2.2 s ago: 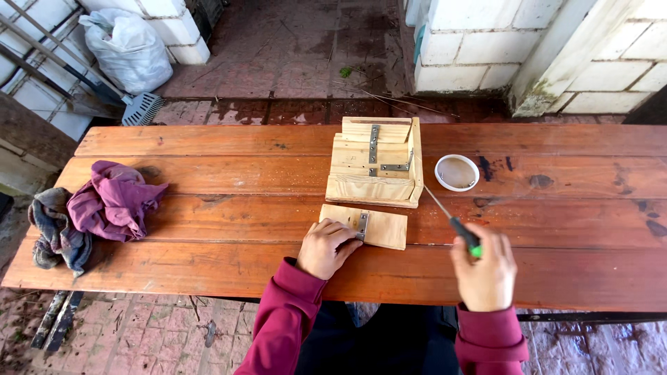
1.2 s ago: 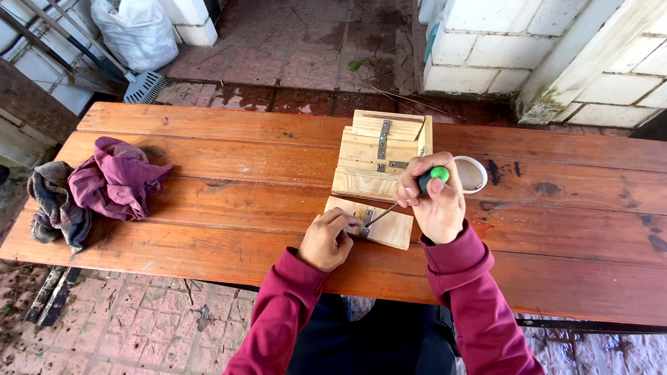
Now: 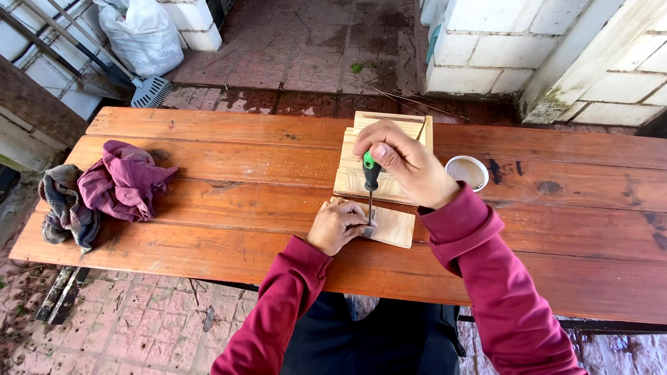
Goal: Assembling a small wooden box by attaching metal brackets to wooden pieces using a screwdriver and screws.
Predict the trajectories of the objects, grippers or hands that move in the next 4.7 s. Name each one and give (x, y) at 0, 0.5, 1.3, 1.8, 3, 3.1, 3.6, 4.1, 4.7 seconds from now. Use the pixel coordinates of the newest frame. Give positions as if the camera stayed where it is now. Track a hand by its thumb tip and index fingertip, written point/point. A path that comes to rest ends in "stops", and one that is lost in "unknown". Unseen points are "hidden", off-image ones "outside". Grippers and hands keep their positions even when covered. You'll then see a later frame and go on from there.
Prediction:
green and black screwdriver: (371, 187) (374, 196) (375, 200) (378, 207) (373, 204) (373, 204) (376, 198) (383, 197) (380, 201)
right hand: (372, 145)/(356, 150) (382, 180)/(371, 166) (355, 186)/(389, 171) (367, 179)/(383, 170) (371, 191)/(365, 165) (357, 193)/(369, 165) (356, 184)/(375, 161) (372, 185)/(391, 161) (369, 189)/(389, 177)

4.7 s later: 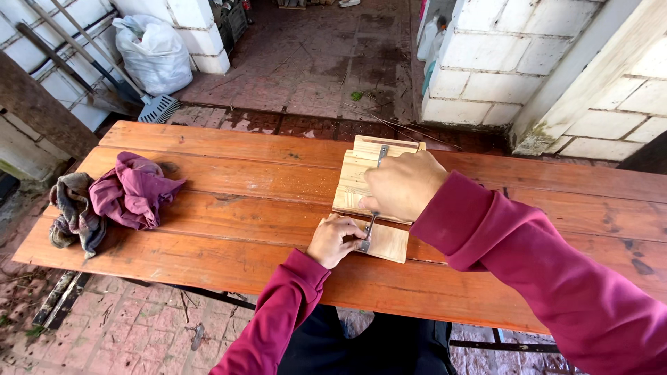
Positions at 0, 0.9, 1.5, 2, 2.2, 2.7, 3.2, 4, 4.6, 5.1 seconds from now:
green and black screwdriver: (374, 215) (376, 216) (371, 224) (373, 224) (375, 220) (419, 209) (395, 270) (397, 253) (432, 230) (397, 223)
small wooden board with metal bracket: (367, 239) (367, 237) (367, 237) (367, 237) (367, 236) (364, 237) (350, 249) (348, 248) (364, 266) (361, 257)
left hand: (364, 243)/(365, 239) (365, 243)/(366, 238) (365, 242)/(367, 237) (364, 241)/(366, 238) (363, 239)/(366, 236) (360, 250)/(358, 246) (338, 256)/(337, 245) (330, 252)/(333, 241) (353, 250)/(357, 243) (352, 241)/(355, 231)
right hand: (365, 203)/(383, 193) (371, 209)/(378, 190) (376, 212)/(376, 204) (378, 206)/(388, 201) (369, 202)/(376, 193) (401, 199)/(397, 203) (379, 274)/(381, 262) (373, 256)/(379, 241) (464, 208)/(442, 220) (428, 193)/(409, 210)

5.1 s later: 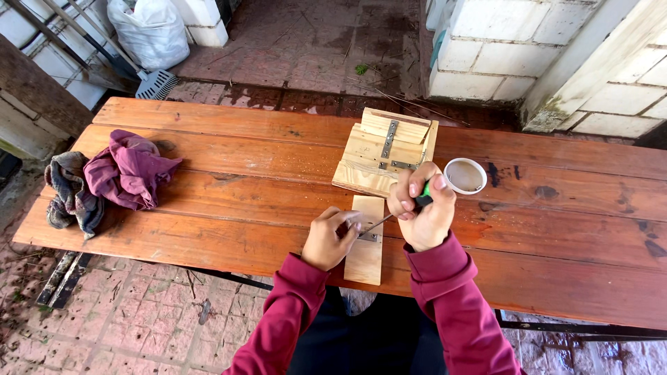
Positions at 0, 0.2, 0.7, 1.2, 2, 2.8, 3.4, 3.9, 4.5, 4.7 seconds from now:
green and black screwdriver: (403, 207) (400, 204) (392, 200) (366, 198) (367, 202) (379, 185) (420, 206) (386, 210) (387, 208) (383, 202)
left hand: (355, 223)/(359, 213) (358, 226)/(365, 216) (354, 236)/(363, 222) (361, 231)/(362, 224) (362, 231)/(363, 225) (361, 231)/(359, 226) (366, 242)/(369, 216) (368, 240)/(372, 219) (379, 231)/(379, 225) (378, 230)/(379, 224)
right hand: (438, 175)/(417, 193) (424, 170)/(405, 189) (422, 165)/(392, 181) (358, 175)/(346, 176) (373, 158)/(356, 147) (369, 164)/(359, 181) (461, 174)/(438, 189) (392, 183)/(373, 195) (401, 167)/(393, 173) (384, 160)/(377, 174)

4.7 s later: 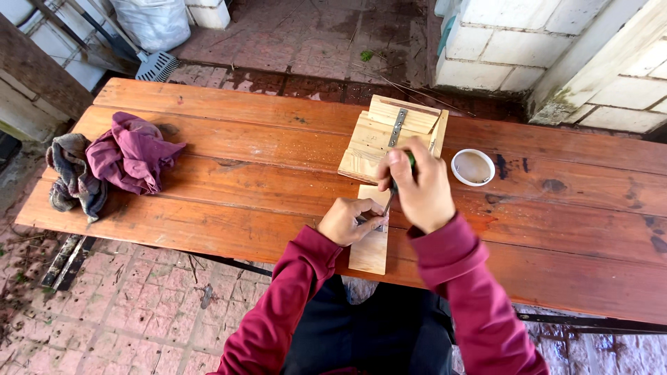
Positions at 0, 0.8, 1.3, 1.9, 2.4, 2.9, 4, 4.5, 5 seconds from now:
green and black screwdriver: (393, 193) (407, 197) (403, 194) (408, 196) (388, 197) (400, 195) (373, 167) (414, 191) (419, 194)
left hand: (384, 221)/(385, 214) (384, 222)/(386, 215) (383, 221)/(387, 216) (384, 224)/(387, 218) (379, 221)/(382, 214) (355, 228)/(363, 208) (356, 226)/(358, 218) stops
right hand: (396, 150)/(388, 164) (421, 165)/(390, 163) (414, 156)/(401, 169) (415, 175)/(395, 164) (386, 160)/(374, 171) (440, 168)/(405, 182) (365, 152)/(352, 169) (456, 153)/(435, 170) (453, 156)/(431, 178)

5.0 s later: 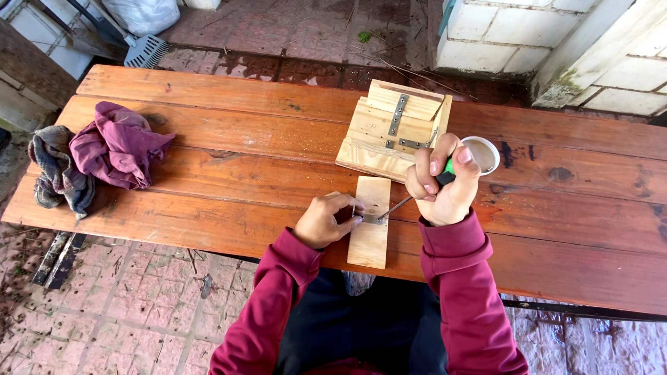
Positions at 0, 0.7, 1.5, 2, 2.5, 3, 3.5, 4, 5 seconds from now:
green and black screwdriver: (425, 189) (381, 163) (397, 191) (388, 191) (414, 207) (490, 218) (482, 227) (485, 216) (500, 235)
small wooden board with metal bracket: (370, 222) (371, 220) (370, 222) (369, 222) (370, 221) (370, 224) (371, 224) (372, 223) (381, 235)
left hand: (360, 219)/(363, 210) (361, 217)/(362, 209) (360, 217)/(361, 210) (360, 220)/(358, 212) (359, 218)/(359, 209) (360, 222)/(359, 214) (359, 221)/(361, 209) (361, 220)/(362, 211) (320, 198)/(334, 187)
right hand: (463, 147)/(438, 170) (396, 153)/(368, 153) (428, 137)/(408, 166) (415, 140)/(401, 175) (423, 151)/(405, 181) (532, 211)/(514, 210) (489, 244)/(483, 225) (478, 222)/(478, 201) (394, 259)/(404, 218)

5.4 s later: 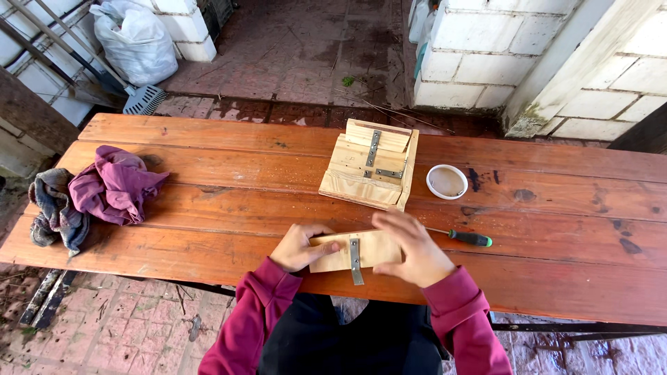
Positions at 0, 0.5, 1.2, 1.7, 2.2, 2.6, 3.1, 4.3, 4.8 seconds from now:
green and black screwdriver: (446, 233) (446, 233) (446, 233) (433, 246) (440, 241) (424, 216) (425, 223) stops
small wooden board with metal bracket: (355, 251) (318, 219) (294, 205) (297, 206) (296, 207) (299, 205) (301, 202) (330, 197) (329, 197)
partly assembled wooden box: (371, 166) (374, 165) (366, 198) (369, 206) stops
left hand: (341, 244)/(339, 240) (300, 224)/(301, 222) (278, 214)/(278, 214) (281, 215)/(280, 214) (278, 218)/(279, 217) (284, 215)/(284, 212) (292, 214)/(287, 210) (329, 216)/(324, 188) (328, 218)/(325, 191)
right hand: (372, 273)/(374, 222) (393, 193)/(395, 178) (399, 228)/(398, 215) (436, 252)/(436, 243) (453, 269)/(450, 243) (425, 218)/(424, 199) (436, 199)/(429, 191) (409, 224)/(420, 200) (411, 226)/(420, 201)

